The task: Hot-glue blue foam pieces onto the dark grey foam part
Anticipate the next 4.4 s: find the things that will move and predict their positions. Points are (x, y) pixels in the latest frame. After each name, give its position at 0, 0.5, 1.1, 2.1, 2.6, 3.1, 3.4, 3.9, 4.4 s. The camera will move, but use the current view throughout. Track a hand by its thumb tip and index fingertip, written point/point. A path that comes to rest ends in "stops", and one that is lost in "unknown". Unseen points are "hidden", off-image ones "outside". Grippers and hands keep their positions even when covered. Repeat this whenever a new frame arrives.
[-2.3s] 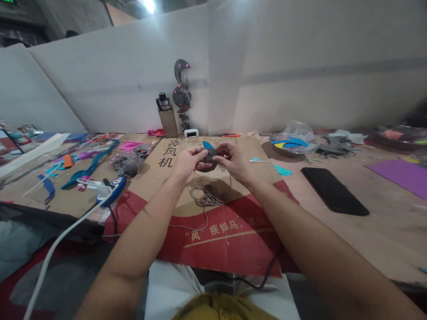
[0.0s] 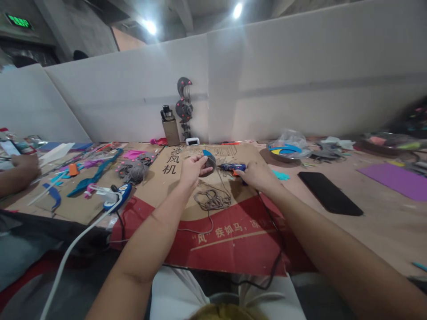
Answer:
blue hot glue gun: (235, 168) (244, 152) (230, 158) (229, 159) (228, 160) (227, 161) (230, 160) (227, 161) (230, 159)
right hand: (236, 169)/(244, 169) (238, 163)/(238, 159) (223, 168)/(223, 164) (223, 168)/(222, 158) (223, 168)/(221, 160) (222, 169)/(220, 162) (224, 167)/(222, 160) (222, 170)/(220, 163) (225, 168)/(223, 162)

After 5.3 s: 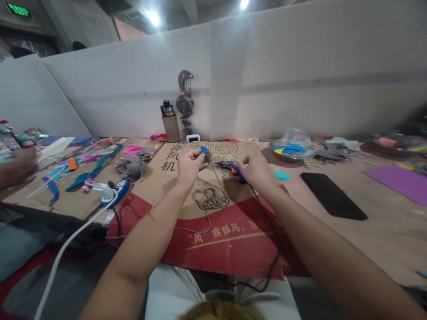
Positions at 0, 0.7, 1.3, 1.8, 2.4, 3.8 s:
right hand: (234, 161)/(242, 166) (211, 158)/(212, 157) (217, 152)/(217, 159) (218, 152)/(219, 155) (220, 152)/(218, 154) (215, 161)/(221, 159)

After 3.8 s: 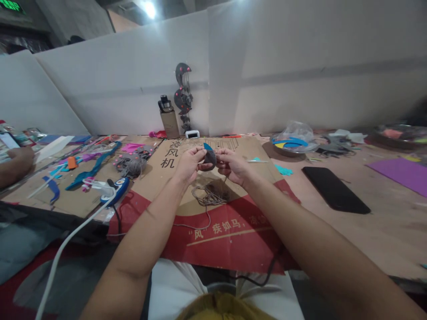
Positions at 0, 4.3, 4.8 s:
right hand: (214, 157)/(220, 155) (318, 179)/(340, 191) unknown

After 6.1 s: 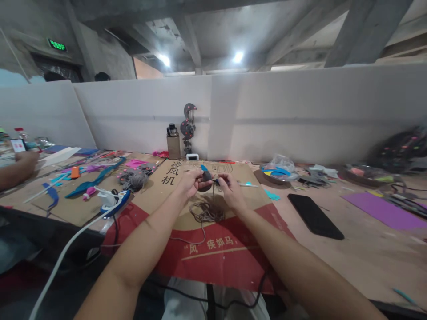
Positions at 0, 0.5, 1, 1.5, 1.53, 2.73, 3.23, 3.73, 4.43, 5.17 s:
blue foam crescent wrapped in grey yarn: (206, 175) (211, 181) (213, 182) (216, 177) (215, 177) (212, 182) (201, 175) stops
blue hot glue gun: (235, 183) (235, 183) (235, 183) (235, 183) (235, 183) (235, 183) (229, 185) (227, 179) (223, 170) (221, 171)
left hand: (204, 172)/(206, 172) (209, 173)/(210, 173) (213, 175)/(211, 175) (223, 182)/(215, 176) (223, 182)/(215, 177) (214, 177)/(213, 177) (202, 170)/(203, 169) stops
right hand: (220, 178)/(218, 177) (220, 176)/(215, 174) (215, 179)/(216, 185) (219, 175)/(220, 181) (218, 176)/(219, 181) (215, 183)/(215, 186) (229, 191)/(233, 190) unknown

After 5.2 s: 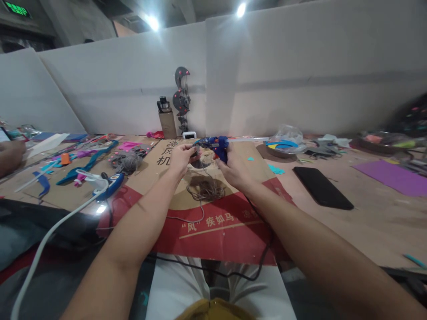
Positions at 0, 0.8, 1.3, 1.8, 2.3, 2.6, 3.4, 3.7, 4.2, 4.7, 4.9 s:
blue foam crescent wrapped in grey yarn: (195, 153) (195, 150) (195, 149) (209, 156) (213, 157) (214, 157) (211, 156) (210, 156) (209, 156) (204, 153) (208, 155)
blue hot glue gun: (218, 145) (220, 145) (225, 144) (227, 160) hidden hidden (239, 159) (239, 159) (239, 159) hidden hidden
left hand: (197, 147)/(197, 148) (198, 146)/(197, 147) (196, 144)/(197, 143) (212, 154)/(211, 152) (214, 153)/(212, 153) (212, 154)/(213, 153) (212, 150)/(210, 151) (211, 149)/(207, 151) (209, 148)/(206, 150) (204, 144)/(201, 148) (208, 147)/(206, 149)
right hand: (217, 157)/(215, 141) (217, 157)/(216, 142) (221, 156)/(219, 148) (228, 157)/(232, 155) (216, 157)/(216, 160) (216, 159)/(217, 161) (217, 160)/(213, 159) (213, 161)/(211, 162) (213, 160)/(212, 162) (216, 157)/(217, 163) (214, 161)/(217, 162)

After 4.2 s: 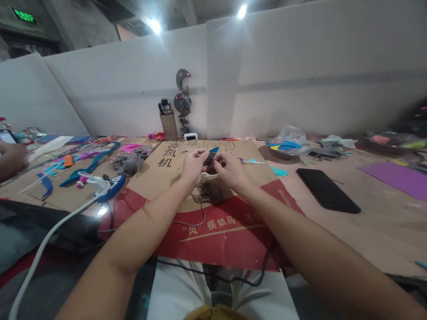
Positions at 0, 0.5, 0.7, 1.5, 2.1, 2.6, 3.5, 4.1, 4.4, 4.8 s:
right hand: (215, 162)/(214, 164) (217, 159)/(219, 165) (215, 163)/(219, 164) (216, 159)/(213, 155) (218, 159)/(218, 160) (221, 158)/(219, 158) (223, 152)/(222, 153) (223, 151)/(223, 154) (222, 152)/(221, 155) (219, 153)/(221, 157)

